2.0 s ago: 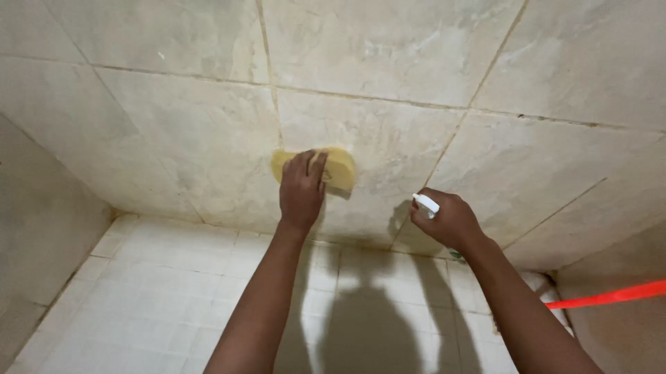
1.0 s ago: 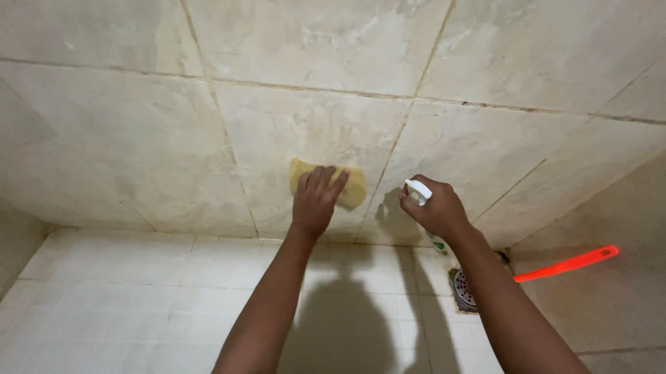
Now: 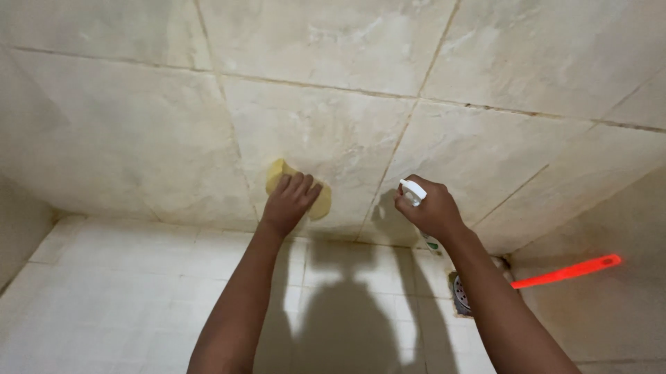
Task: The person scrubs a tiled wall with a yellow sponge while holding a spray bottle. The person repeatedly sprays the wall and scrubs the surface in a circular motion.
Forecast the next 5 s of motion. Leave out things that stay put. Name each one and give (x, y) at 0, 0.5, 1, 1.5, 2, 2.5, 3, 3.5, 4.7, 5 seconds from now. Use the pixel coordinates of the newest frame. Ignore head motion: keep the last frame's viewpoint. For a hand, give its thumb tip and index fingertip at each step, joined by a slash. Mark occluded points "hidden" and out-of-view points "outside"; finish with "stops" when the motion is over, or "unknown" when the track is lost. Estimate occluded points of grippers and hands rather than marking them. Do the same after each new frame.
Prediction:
yellow sponge: (299, 188) (228, 193) (193, 201) (228, 178) (281, 193) (290, 186) (314, 183) (342, 183) (335, 176) (325, 168)
white spray bottle: (416, 201) (370, 208) (337, 213) (353, 213) (374, 210) (383, 212) (396, 208) (416, 216) (426, 214) (422, 214)
left hand: (306, 197)/(316, 183) (237, 195)/(241, 176) (198, 204)/(207, 183) (239, 189)/(233, 157) (285, 197)/(292, 179) (296, 196)/(301, 171) (315, 188)/(329, 170) (347, 190)/(360, 173) (346, 184)/(354, 167) (328, 174)/(341, 155)
right hand: (397, 198)/(401, 194) (355, 208)/(352, 195) (318, 215)/(324, 201) (336, 211)/(340, 206) (355, 210)/(359, 203) (365, 212)/(368, 205) (378, 208)/(381, 200) (398, 213)/(402, 207) (408, 211)/(412, 203) (404, 215)/(407, 208)

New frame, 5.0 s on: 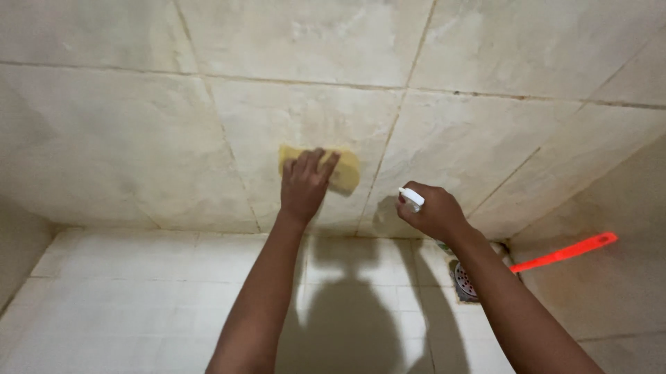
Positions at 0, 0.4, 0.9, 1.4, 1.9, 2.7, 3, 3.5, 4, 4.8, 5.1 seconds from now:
yellow sponge: (319, 166) (305, 147) (321, 159) (280, 195) (234, 202) (249, 190) (306, 166) (332, 172) (330, 178) (271, 195) (262, 170)
white spray bottle: (417, 206) (414, 205) (416, 203) (407, 204) (375, 210) (361, 211) (382, 209) (419, 203) (422, 203) (394, 201) (389, 201)
left hand: (323, 171)/(335, 152) (313, 160)/(314, 127) (328, 170)/(335, 141) (291, 200)/(294, 185) (241, 204)/(246, 183) (260, 203)/(258, 171) (315, 182)/(316, 147) (339, 183)/(348, 157) (332, 183)/(345, 165) (279, 202)/(287, 184) (270, 177)/(273, 155)
right hand: (400, 207)/(402, 201) (396, 206)/(400, 201) (397, 202)/(402, 196) (390, 204)/(393, 199) (357, 209)/(361, 203) (342, 211)/(350, 204) (365, 208)/(370, 202) (400, 200)/(406, 195) (404, 200)/(409, 195) (376, 201)/(381, 196) (371, 201)/(374, 194)

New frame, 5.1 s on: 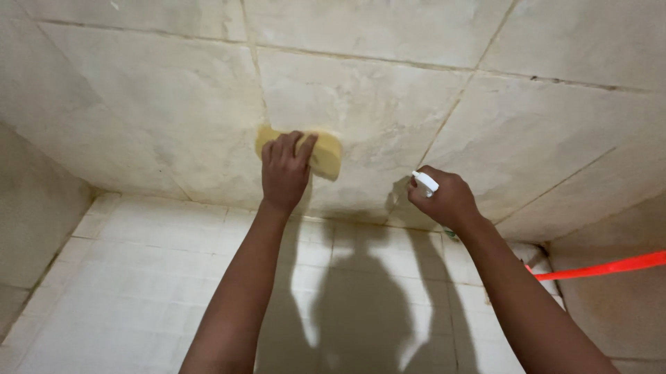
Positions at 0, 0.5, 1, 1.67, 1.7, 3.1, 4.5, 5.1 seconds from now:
yellow sponge: (300, 149) (320, 145) (365, 134) (379, 153) (378, 156) (425, 184) (170, 216) (289, 199)
white spray bottle: (430, 190) (446, 189) (466, 191) (478, 198) (479, 198) (494, 245) (353, 218) (361, 208)
left hand: (307, 156)/(312, 134) (331, 160)/(331, 126) (372, 149)/(380, 114) (384, 158)/(400, 135) (383, 162)/(400, 140) (426, 191)/(448, 176) (182, 230)/(170, 193) (291, 207)/(290, 177)
right hand: (410, 189)/(414, 182) (425, 187)/(430, 178) (445, 187)/(450, 180) (458, 192)/(463, 187) (458, 192)/(463, 188) (484, 247)/(486, 227) (346, 226)/(343, 209) (350, 209)/(357, 196)

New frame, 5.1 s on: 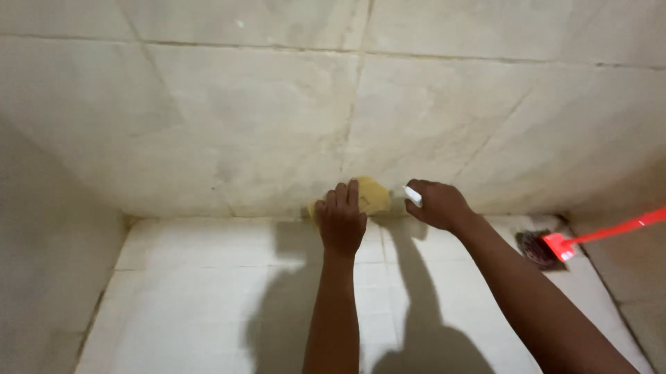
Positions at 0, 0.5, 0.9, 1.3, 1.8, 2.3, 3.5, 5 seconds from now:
yellow sponge: (351, 201) (367, 202) (331, 215) (269, 241) (255, 230) (215, 196) (248, 193) (267, 142)
white spray bottle: (417, 201) (430, 198) (394, 225) (347, 268) (349, 238) (352, 194) (335, 174) (342, 173)
left hand: (352, 209)/(350, 179) (369, 208)/(374, 183) (339, 219)/(333, 197) (285, 254)/(268, 223) (265, 246)/(260, 209) (222, 208)/(229, 173) (251, 198)/(259, 174) (274, 149)/(283, 127)
right hand: (408, 203)/(410, 190) (421, 201)/(426, 188) (388, 233)/(388, 214) (342, 272)/(337, 257) (343, 243)/(339, 227) (337, 189)/(342, 183) (316, 168)/(327, 161) (324, 168)/(329, 164)

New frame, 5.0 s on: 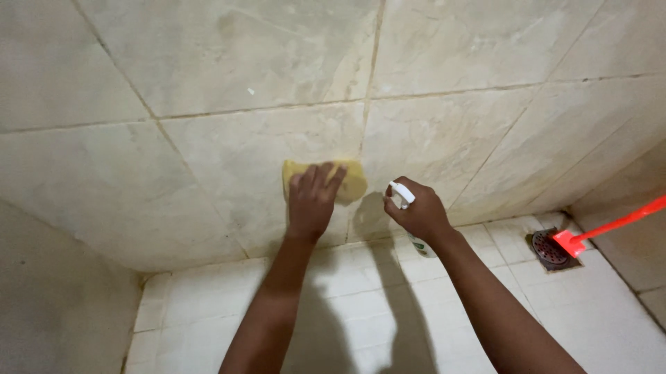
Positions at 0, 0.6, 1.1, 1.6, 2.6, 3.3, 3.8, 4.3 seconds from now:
yellow sponge: (325, 181) (320, 188) (311, 180) (300, 168) (241, 155) (238, 246) (252, 159) (303, 172)
white spray bottle: (405, 203) (406, 202) (403, 202) (402, 203) (368, 224) (362, 227) (379, 218) (402, 208)
left hand: (330, 186)/(339, 165) (325, 192)/(337, 172) (315, 186)/(325, 162) (305, 173)/(313, 149) (257, 169)/(250, 132) (246, 247)/(247, 230) (271, 174)/(250, 140) (314, 185)/(313, 153)
right hand: (386, 200)/(390, 195) (386, 199)/(391, 195) (383, 199)/(387, 194) (381, 202)/(385, 197) (347, 225)/(350, 217) (337, 230)/(352, 229) (358, 217)/(366, 215) (381, 208)/(386, 203)

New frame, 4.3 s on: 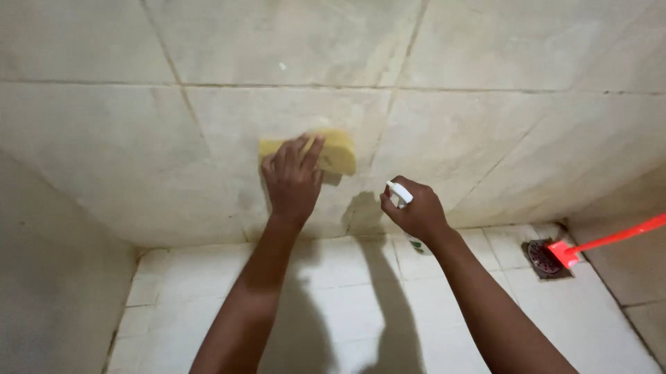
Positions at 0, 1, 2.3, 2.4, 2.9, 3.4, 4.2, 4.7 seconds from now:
yellow sponge: (308, 156) (330, 185) (277, 208) (263, 211) (237, 227) (264, 221) (331, 191) (343, 194)
white spray bottle: (403, 202) (416, 207) (399, 220) (392, 223) (362, 231) (371, 224) (418, 223) (431, 218)
left hand: (318, 170)/(320, 137) (333, 191)/(345, 171) (285, 216)/(291, 197) (273, 214)/(277, 197) (239, 235)/(246, 209) (267, 233)/(275, 206) (335, 201)/(344, 176) (345, 200)/(357, 179)
right hand: (382, 199)/(388, 195) (399, 203)/(402, 200) (384, 217)/(385, 210) (378, 223)/(379, 212) (347, 232)/(357, 231) (354, 225)/(364, 223) (401, 220)/(406, 217) (412, 218)/(420, 213)

